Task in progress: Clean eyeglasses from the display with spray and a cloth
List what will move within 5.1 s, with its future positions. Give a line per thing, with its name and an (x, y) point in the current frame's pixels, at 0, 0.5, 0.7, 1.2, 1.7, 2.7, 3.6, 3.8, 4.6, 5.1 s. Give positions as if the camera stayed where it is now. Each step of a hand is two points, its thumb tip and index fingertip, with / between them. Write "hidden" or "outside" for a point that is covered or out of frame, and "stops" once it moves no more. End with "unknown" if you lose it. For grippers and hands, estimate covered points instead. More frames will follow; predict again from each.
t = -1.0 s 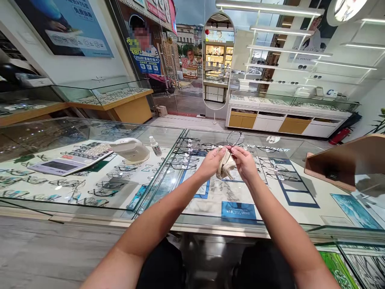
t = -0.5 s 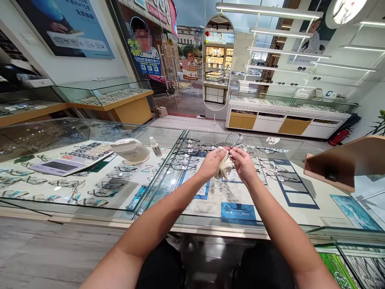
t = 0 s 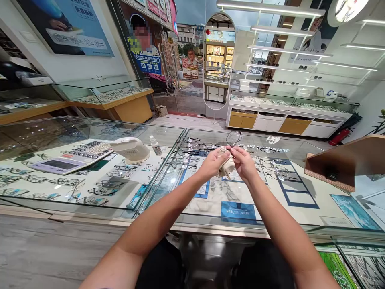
beige cleaning cloth: (227, 166) (229, 164) (225, 167) (223, 160) (222, 187) (224, 167) (225, 169) (224, 171) (216, 163) (215, 160)
thin gray-framed eyeglasses: (232, 144) (232, 144) (232, 145) (243, 140) (231, 158) (227, 148) (230, 147) (232, 147) (223, 161) (223, 160)
left hand: (232, 153)/(233, 149) (233, 157)/(236, 151) (229, 149)/(233, 152) (220, 141)/(223, 153) (228, 164)/(223, 176) (229, 158)/(229, 157) (232, 153)/(228, 160) (228, 150)/(223, 162) (224, 156)/(223, 157) (222, 146)/(221, 156)
right hand: (231, 149)/(230, 150) (233, 148)/(230, 148) (230, 151)/(228, 150) (244, 148)/(244, 149) (240, 173)/(235, 177) (232, 147)/(232, 149) (231, 149)/(230, 153) (234, 146)/(232, 149) (224, 159)/(226, 163) (223, 158)/(225, 162)

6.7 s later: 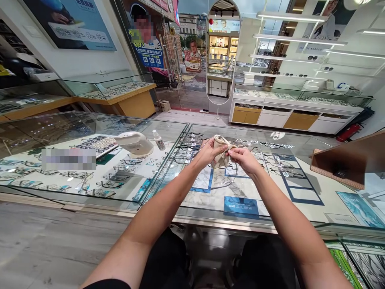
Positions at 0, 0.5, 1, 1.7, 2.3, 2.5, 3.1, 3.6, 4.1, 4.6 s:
beige cleaning cloth: (221, 153) (221, 154) (223, 152) (223, 170) (189, 168) (181, 171) (152, 185) stops
thin gray-framed eyeglasses: (227, 151) (228, 148) (229, 143) (254, 134) (268, 134) (282, 145) (297, 182) (275, 169) (276, 141) (286, 56)
left hand: (230, 147)/(225, 145) (230, 146)/(225, 146) (220, 133)/(221, 142) (239, 157)/(224, 167) (192, 174)/(190, 173) (195, 179)/(191, 169) (269, 202)/(274, 199) (263, 163)/(264, 161) (253, 134)/(250, 135) (225, 63)/(225, 47)
right hand: (228, 152)/(228, 156) (231, 150)/(230, 154) (235, 147)/(233, 150) (257, 131)/(256, 134) (272, 132)/(270, 135) (286, 142)/(284, 145) (313, 172)/(310, 173) (304, 178)/(292, 171) (305, 156)/(300, 148) (356, 66)/(334, 72)

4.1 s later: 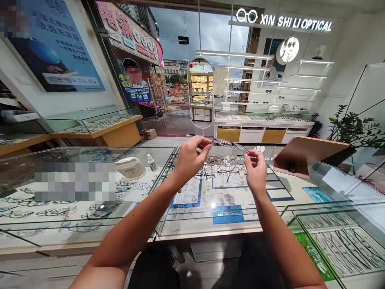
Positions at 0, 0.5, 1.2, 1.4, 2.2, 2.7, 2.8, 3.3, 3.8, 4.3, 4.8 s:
thin gray-framed eyeglasses: (227, 149) (216, 114) (211, 118) (211, 118) (212, 119) (215, 119) (215, 119) (213, 119) (211, 120) (212, 121) (216, 121)
left hand: (212, 146)/(212, 146) (193, 118)/(192, 113) (191, 118)/(190, 117) (192, 119)/(191, 118) (193, 120)/(192, 118) (196, 121)/(196, 120) (196, 121)/(196, 119) (194, 120)/(195, 119) (194, 121)/(194, 120) (194, 122)/(195, 121) (197, 121)/(199, 119)
right hand: (245, 155)/(246, 151) (240, 117)/(239, 117) (229, 119)/(229, 118) (229, 119)/(229, 118) stops

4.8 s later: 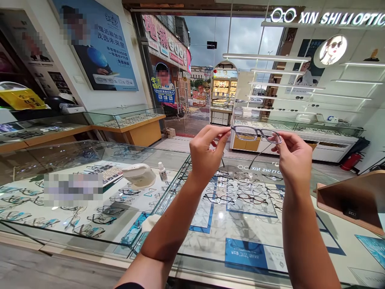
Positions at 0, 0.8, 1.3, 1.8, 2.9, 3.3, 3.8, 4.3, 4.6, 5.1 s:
thin gray-framed eyeglasses: (256, 134) (245, 135) (244, 135) (251, 134) (249, 133) (250, 135) (249, 135) (247, 135) stops
left hand: (229, 133)/(232, 131) (221, 132)/(222, 130) (221, 132)/(222, 131) (225, 132)/(227, 130) (223, 131)/(224, 129) (224, 131)/(225, 129) (224, 130)/(224, 128) (221, 130)/(223, 127) (221, 130)/(222, 128) (222, 132)/(222, 131)

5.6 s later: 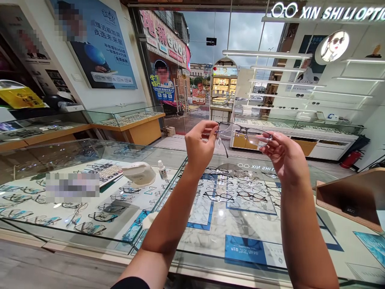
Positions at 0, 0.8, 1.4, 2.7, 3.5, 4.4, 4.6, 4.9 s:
thin gray-framed eyeglasses: (242, 133) (242, 131) (246, 135) (239, 156) (240, 145) (253, 154) (270, 166) (282, 174)
left hand: (218, 128)/(218, 127) (210, 125)/(212, 122) (215, 127)/(218, 124) (236, 137)/(233, 136) (245, 146)/(240, 148) (250, 158)/(248, 157) (266, 165)/(265, 166) (275, 172)/(274, 173)
right hand: (273, 134)/(266, 134) (266, 141)/(264, 141) (275, 135)/(265, 141) (244, 159)/(242, 159) (240, 149)/(237, 147) (224, 227)/(222, 232) (231, 235)/(226, 242) (231, 234)/(229, 242)

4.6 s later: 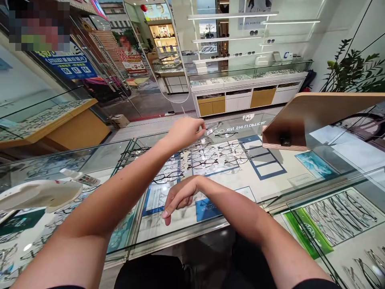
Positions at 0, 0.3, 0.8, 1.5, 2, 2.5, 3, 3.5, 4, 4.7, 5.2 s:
thin gray-framed eyeglasses: (209, 131) (229, 134) hidden hidden hidden hidden hidden hidden hidden hidden hidden
black-framed eyeglasses with tag: hidden hidden hidden hidden (200, 116) (140, 151) (150, 157) (151, 156) (164, 154) (162, 156) (158, 157)
left hand: (203, 131)/(204, 132) (221, 134)/(222, 135) (226, 136)/(228, 136) (225, 136)/(228, 135) (201, 117)/(200, 121) (139, 155)/(148, 153) (144, 161)/(155, 159) (145, 159)/(156, 157) (152, 161)/(156, 161) (150, 159)/(158, 156) (131, 154)/(140, 151)
right hand: (162, 223)/(168, 226) (161, 222)/(170, 225) (175, 208)/(183, 195) (177, 208)/(180, 195) (169, 217)/(166, 211) (151, 156)/(164, 153) (151, 159)/(162, 155) (154, 159)/(166, 159) (179, 142)/(183, 139) (167, 152)/(174, 155) (174, 151)/(181, 147)

